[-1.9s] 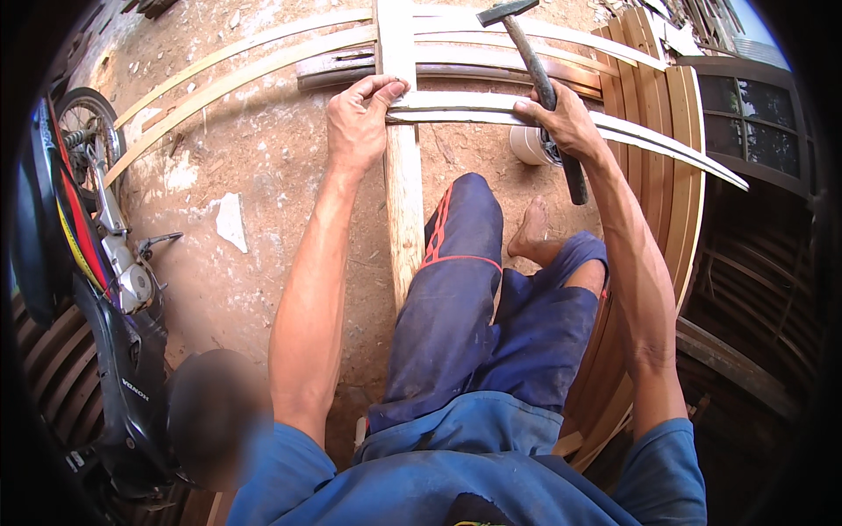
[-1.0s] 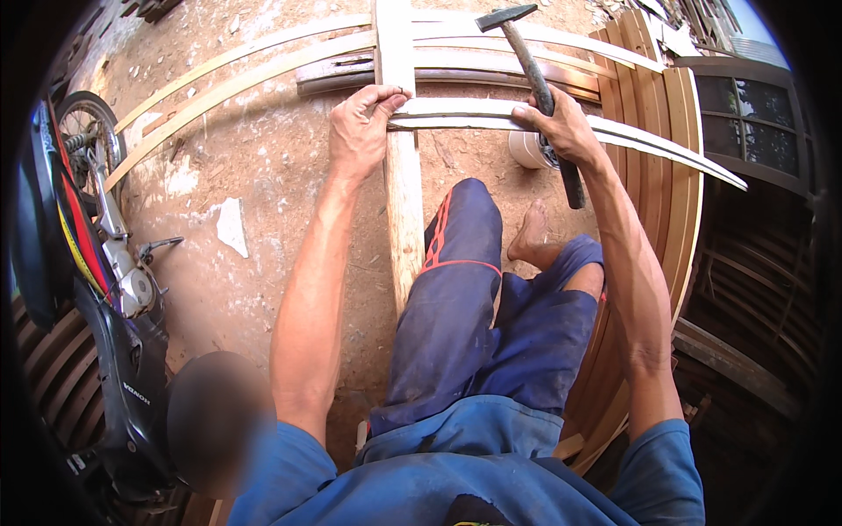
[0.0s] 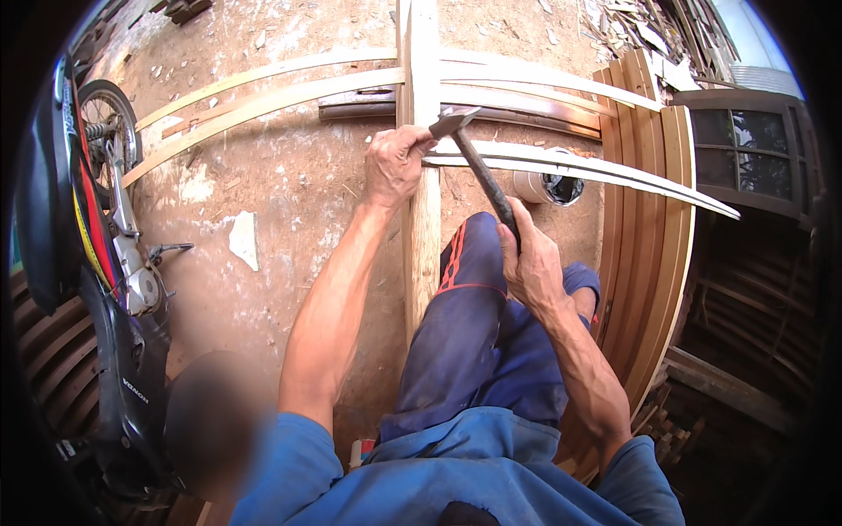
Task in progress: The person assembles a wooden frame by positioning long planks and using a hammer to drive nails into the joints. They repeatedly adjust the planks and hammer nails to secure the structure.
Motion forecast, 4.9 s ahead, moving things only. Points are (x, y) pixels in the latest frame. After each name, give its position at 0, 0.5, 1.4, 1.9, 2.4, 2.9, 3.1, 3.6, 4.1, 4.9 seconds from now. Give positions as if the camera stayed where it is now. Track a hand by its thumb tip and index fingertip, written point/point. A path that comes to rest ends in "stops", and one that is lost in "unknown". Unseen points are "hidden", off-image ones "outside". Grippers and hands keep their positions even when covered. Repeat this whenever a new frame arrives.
hammer: (482, 174) (504, 172) (568, 129) (565, 127) (558, 105) (404, 112) (392, 107) (541, 159) (499, 193) (491, 191)
long white grooved plank: (592, 168) (592, 168) (594, 166) (591, 160) (600, 167) (576, 157) (572, 156) (587, 165) (585, 170) (586, 174)
left hand: (432, 141)/(433, 137) (431, 141)/(430, 141) (428, 139)/(429, 139) (511, 173)/(523, 149) (522, 149)/(520, 148) (527, 147)/(523, 146) (528, 146)/(524, 145) (525, 149)/(519, 153) stops
right hand: (505, 231)/(515, 196) (505, 235)/(520, 199) (541, 155)/(555, 160) (534, 142)/(544, 147) (552, 136)/(557, 125) (441, 92)/(445, 90) (437, 95)/(441, 90) (549, 240)/(551, 211) (520, 263)/(526, 233) (519, 264)/(527, 232)

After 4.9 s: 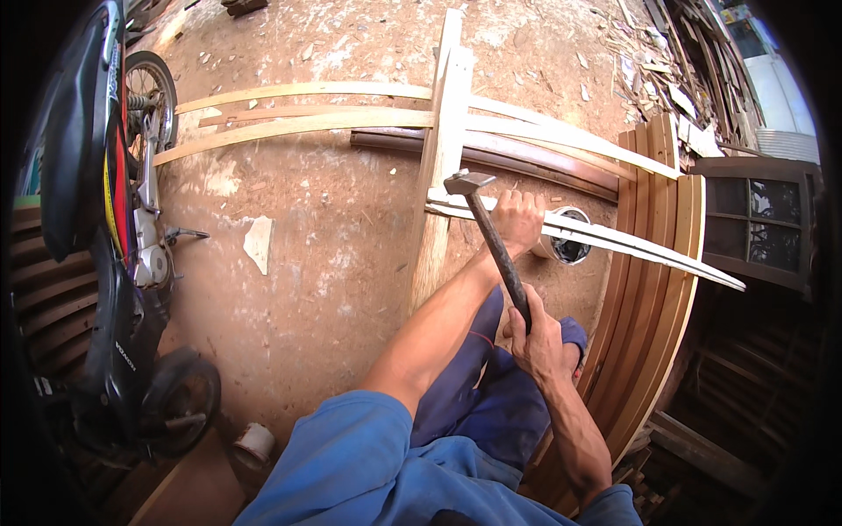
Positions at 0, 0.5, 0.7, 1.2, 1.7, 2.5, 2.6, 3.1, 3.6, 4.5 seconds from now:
hammer: (495, 246) (596, 272) (519, 244) (492, 247) (582, 256) (488, 250) (506, 235) (527, 258) (514, 270) (593, 338)
long white grooved plank: (595, 235) (594, 234) (595, 235) (595, 234) (586, 231) (614, 229) stops
left hand: (531, 209)/(528, 208) (534, 211)/(532, 208) (534, 212)/(529, 210) (534, 211)/(530, 211) (537, 208)/(532, 209) (432, 251)/(395, 224) (431, 251)/(394, 224) (430, 249)/(404, 234) (435, 250)/(405, 230) (548, 236)/(542, 236)
right hand: (509, 317)/(522, 289) (529, 322)/(544, 293) (523, 315)/(537, 288) (515, 308)/(528, 286) (523, 307)/(537, 282) (500, 305)/(512, 296) (506, 304)/(516, 297) (493, 313)/(508, 303) (499, 331)/(504, 328) (589, 330)/(585, 335)

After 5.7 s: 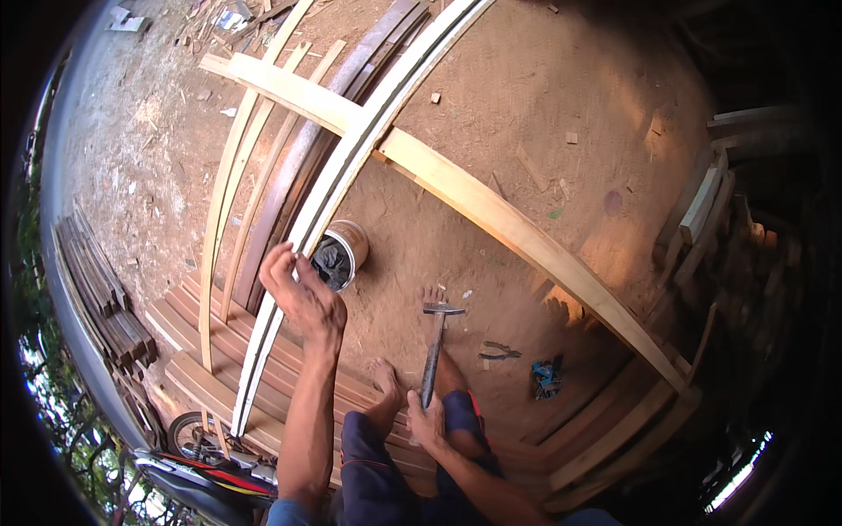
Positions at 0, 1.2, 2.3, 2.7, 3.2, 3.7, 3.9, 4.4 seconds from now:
hammer: (432, 358) (548, 174) (522, 150) (521, 145) (520, 153) (528, 96) (340, 24) (259, 64)
long white grooved plank: (345, 158) (350, 183) stops
left hand: (302, 262)/(301, 259) (324, 187)/(319, 188) (324, 187)/(318, 189) (323, 187)/(316, 188) (311, 188)/(307, 191) (310, 185)/(306, 186) (313, 185)/(309, 188) (318, 185)/(315, 188)
right hand: (410, 393)/(414, 397) (517, 245)/(531, 254) (495, 189)/(512, 198) (494, 190)/(510, 198) (490, 193)/(509, 198) (504, 148)/(509, 153) (366, 81)/(367, 50) (297, 94)/(273, 61)

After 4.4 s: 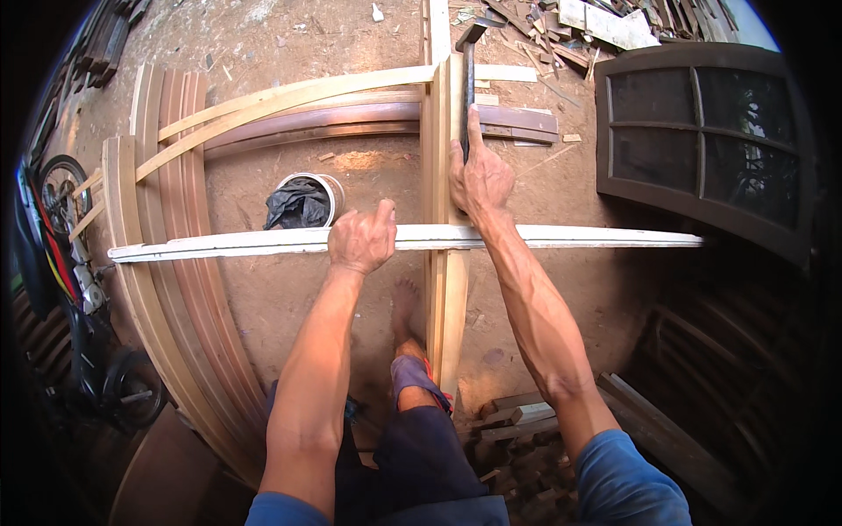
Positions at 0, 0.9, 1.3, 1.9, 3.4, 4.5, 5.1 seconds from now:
long white grooved plank: (405, 237) (371, 221) (400, 223) (389, 225) (397, 223) stops
left hand: (391, 215)/(386, 213) (391, 202)/(389, 192) (386, 196)/(380, 189) (389, 198)/(382, 189) (383, 195)/(377, 187) stops

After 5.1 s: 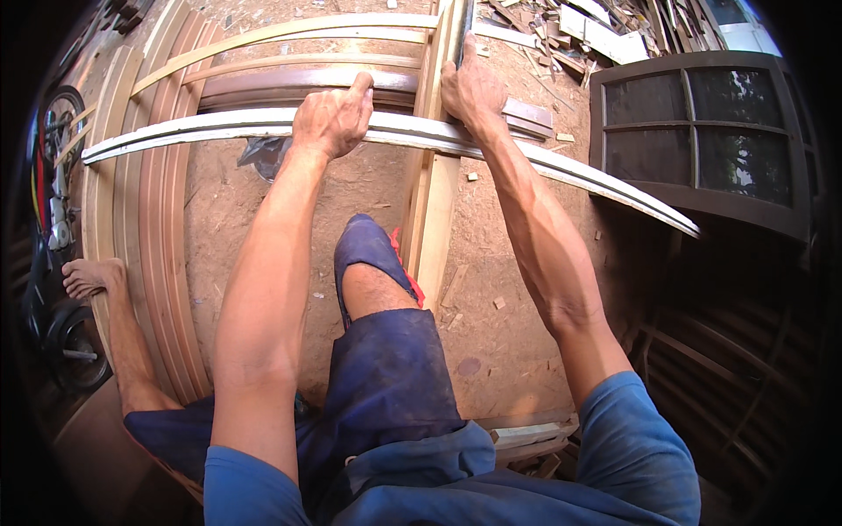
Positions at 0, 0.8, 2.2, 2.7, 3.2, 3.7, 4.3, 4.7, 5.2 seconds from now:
hammer: (466, 29) (465, 29) (465, 35) (473, 38) (563, 133) (505, 195) (533, 189) (514, 199) (514, 205)
small metal nail: hidden hidden hidden (449, 113) (460, 124) stops
left hand: (366, 94)/(362, 88) (365, 93)/(363, 89) (377, 80)/(370, 75) (443, 114)/(443, 109) (458, 124)/(456, 118) (453, 129)/(456, 123) (449, 128)/(455, 126) (451, 126)/(457, 123) (443, 101)/(427, 112)
right hand: (450, 67)/(473, 40) (452, 69)/(475, 43) (448, 67)/(473, 40) (462, 61)/(493, 47) (532, 198)/(543, 170) (513, 260)/(525, 234) (526, 263)/(538, 236) (515, 263)/(527, 240) (510, 274)/(524, 248)

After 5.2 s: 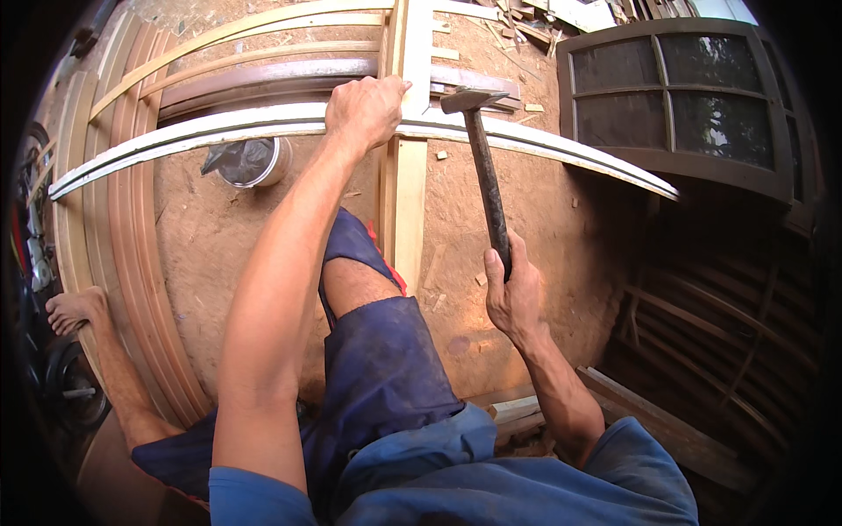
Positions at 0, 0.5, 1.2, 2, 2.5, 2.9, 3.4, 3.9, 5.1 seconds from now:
hammer: (488, 184) (535, 155) (588, 177) (465, 176) (462, 172) (471, 191) (480, 193) (463, 193) (468, 260)
long white grooved plank: (358, 120) (359, 118) (346, 118) (313, 106) stops
left hand: (406, 83)/(390, 96) (408, 84)/(389, 100) (411, 86)/(393, 100) (375, 72)/(379, 51) (314, 137)/(316, 122) (239, 164)/(239, 163) (250, 172)/(252, 176) (237, 172)/(232, 172) (383, 321)/(392, 313)
right hand: (490, 255)/(502, 228) (509, 246)/(521, 212) (516, 245)/(519, 223) (480, 233)/(487, 226) (420, 206)/(428, 211) (428, 209)/(435, 218) (409, 220)/(424, 229) (397, 216)/(408, 223) (396, 315)/(418, 316)

